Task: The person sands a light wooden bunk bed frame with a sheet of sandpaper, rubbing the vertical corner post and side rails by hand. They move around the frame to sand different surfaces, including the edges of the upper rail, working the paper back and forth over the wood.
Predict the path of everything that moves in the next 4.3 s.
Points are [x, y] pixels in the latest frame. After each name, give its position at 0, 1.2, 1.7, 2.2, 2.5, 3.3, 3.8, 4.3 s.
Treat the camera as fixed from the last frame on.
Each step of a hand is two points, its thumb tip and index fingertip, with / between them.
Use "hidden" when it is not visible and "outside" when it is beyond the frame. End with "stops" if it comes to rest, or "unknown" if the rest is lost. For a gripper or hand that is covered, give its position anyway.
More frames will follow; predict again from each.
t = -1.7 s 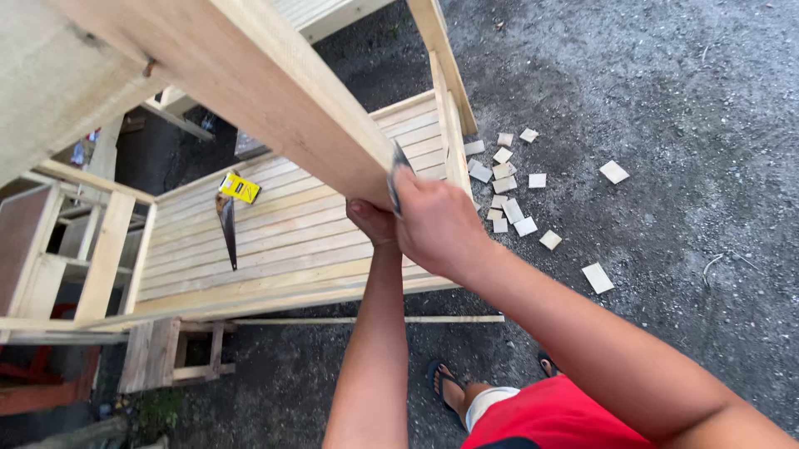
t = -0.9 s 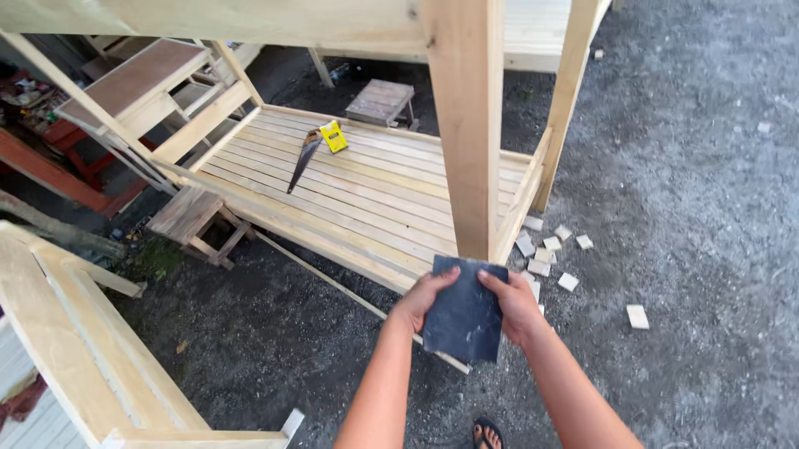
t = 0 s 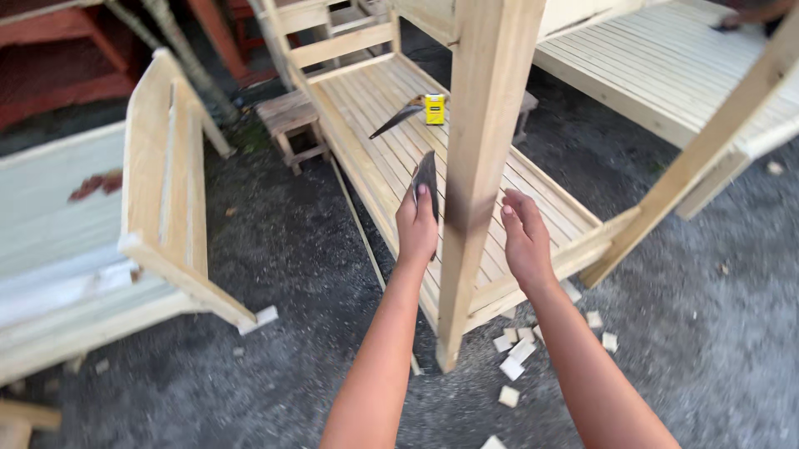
dark gray folded sandpaper sheet: [427, 187] [404, 262] [381, 198] [386, 113] [397, 140] [415, 134] [404, 119] [398, 77]
left hand: [424, 183]/[424, 164] [400, 247]/[403, 243] [384, 200]/[384, 183] [388, 135]/[397, 115] [390, 146]/[400, 133] [414, 132]/[412, 112] [404, 127]/[399, 105] [408, 86]/[397, 63]
right hand: [504, 210]/[502, 195] [451, 131]/[410, 112] [435, 129]/[393, 115] [443, 112]/[406, 102] [449, 106]/[412, 98] [467, 103]/[412, 94] [460, 104]/[417, 95] [461, 105]/[412, 91]

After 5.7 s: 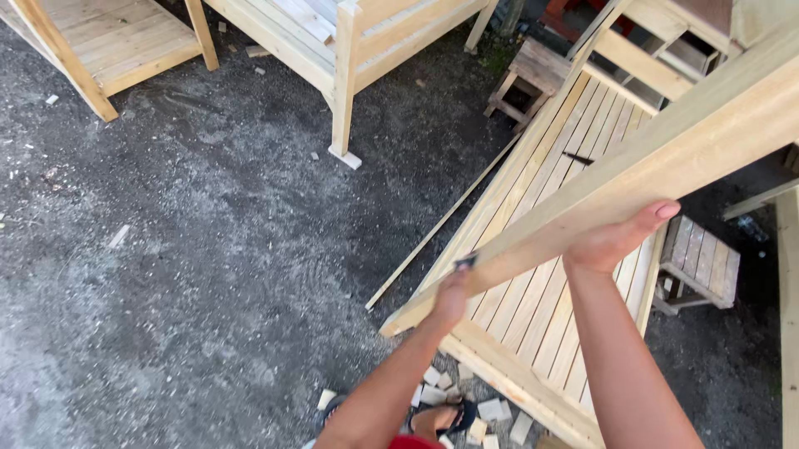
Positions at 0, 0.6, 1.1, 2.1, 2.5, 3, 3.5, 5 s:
dark gray folded sandpaper sheet: [464, 263] [458, 271] [459, 269] [498, 236] [607, 165] [608, 169] [591, 168] [465, 262]
left hand: [485, 253]/[502, 239] [469, 257]/[481, 256] [472, 247]/[487, 251] [497, 236]/[508, 251] [586, 199]/[602, 185] [588, 202]/[597, 203] [576, 171]/[598, 184] [487, 256]/[494, 254]
right hand: [671, 219]/[655, 174] [670, 224]/[664, 172] [676, 222]/[675, 166] [683, 222]/[678, 166] [689, 219]/[667, 166] [686, 218]/[663, 166] [674, 216]/[662, 164] [662, 214]/[654, 166]

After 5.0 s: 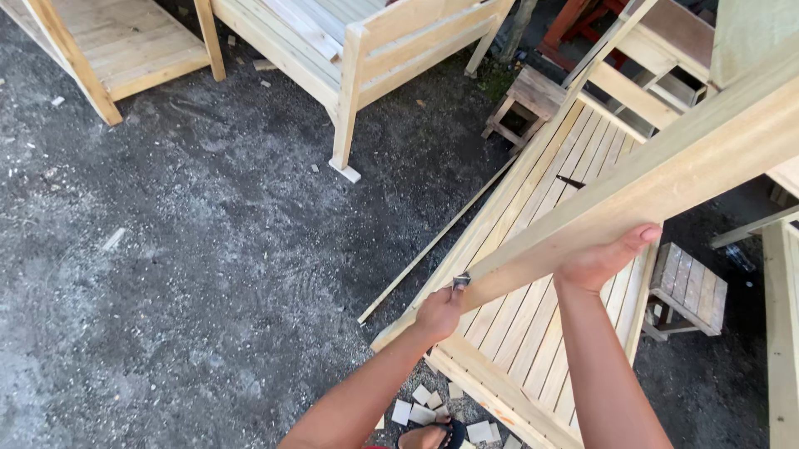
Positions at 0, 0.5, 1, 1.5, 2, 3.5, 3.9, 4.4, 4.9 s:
dark gray folded sandpaper sheet: [461, 282] [499, 249] [605, 169] [665, 124] [611, 176] [482, 271] [477, 284] [439, 204] [451, 220]
left hand: [482, 277]/[489, 275] [500, 251]/[507, 254] [589, 178]/[603, 187] [655, 130]/[658, 145] [615, 172]/[629, 164] [488, 266]/[490, 285] [486, 279]/[487, 293] [435, 171]/[440, 184] [480, 177]/[477, 199]
right hand: [649, 245]/[642, 199] [650, 244]/[641, 197] [646, 243]/[632, 197] [643, 241]/[625, 193] [635, 241]/[619, 192] [653, 249]/[646, 203] [536, 275]/[550, 256] [462, 194]/[486, 183] [476, 228]/[469, 224]

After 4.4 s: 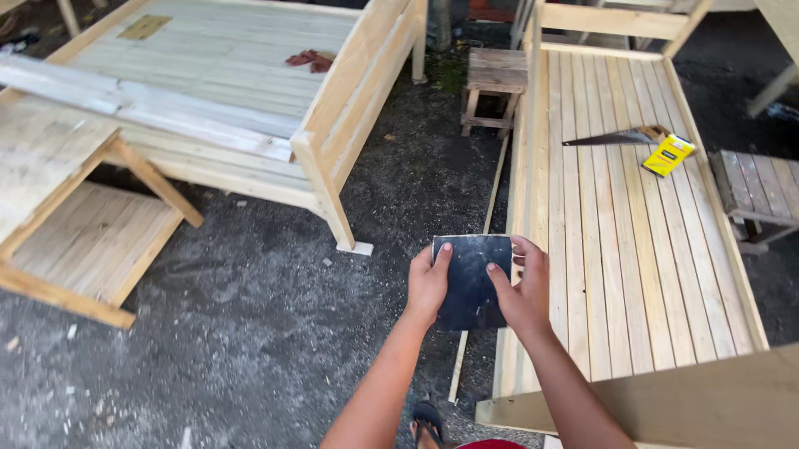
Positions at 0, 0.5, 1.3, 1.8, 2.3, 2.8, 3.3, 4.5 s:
dark gray folded sandpaper sheet: [472, 282] [493, 289] outside outside outside outside outside outside
left hand: [448, 246]/[460, 254] [500, 229]/[507, 251] outside outside outside outside outside outside
right hand: [493, 265]/[511, 238] [526, 291]/[512, 278] outside outside outside outside outside outside

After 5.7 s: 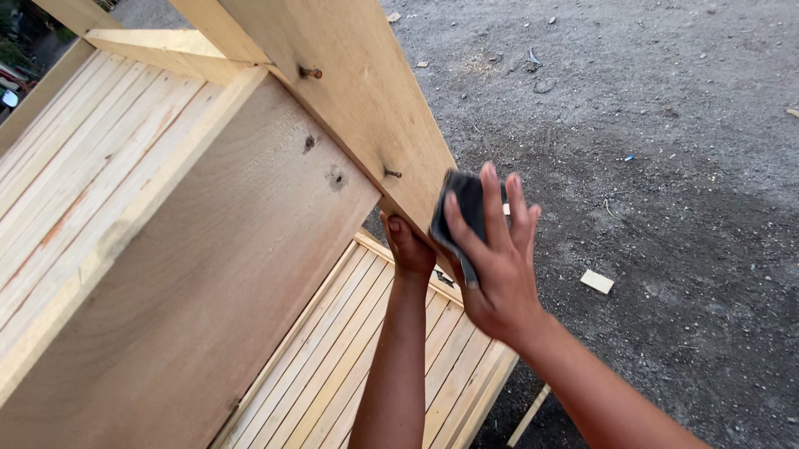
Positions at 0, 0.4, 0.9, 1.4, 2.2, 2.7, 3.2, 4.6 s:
dark gray folded sandpaper sheet: [463, 222] [458, 240] [462, 236] [463, 211] [521, 236] [505, 240] [466, 231] [461, 240]
left hand: [388, 223]/[403, 188] [384, 220]/[401, 186] [389, 216]/[404, 181] [391, 209]/[409, 182] [388, 196]/[409, 174] [390, 196]/[419, 179] [391, 207]/[418, 178] [383, 222]/[403, 192]
right hand: [452, 262]/[445, 218] [451, 261]/[435, 215] [449, 248]/[439, 202] [453, 253]/[448, 206] [539, 220]/[531, 199] [479, 223]/[516, 164] [445, 198]/[476, 183] [437, 220]/[462, 210]

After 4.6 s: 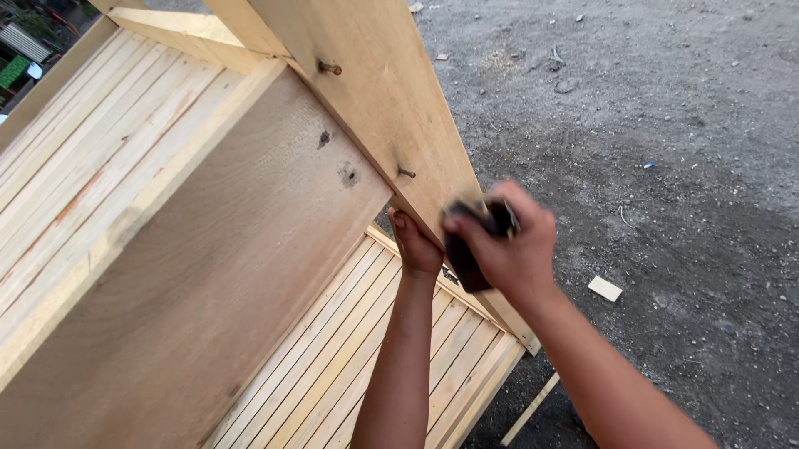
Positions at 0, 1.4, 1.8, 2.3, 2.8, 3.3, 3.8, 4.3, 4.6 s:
dark gray folded sandpaper sheet: [473, 244] [489, 254] [495, 255] [502, 256] [497, 211] [490, 190] [497, 234] [499, 233] [494, 226]
right hand: [450, 223]/[477, 213] [459, 217]/[486, 210] [468, 216]/[495, 211] [473, 207]/[497, 204] [470, 187]/[496, 184] [464, 166]/[490, 165] [467, 184]/[489, 182] stops

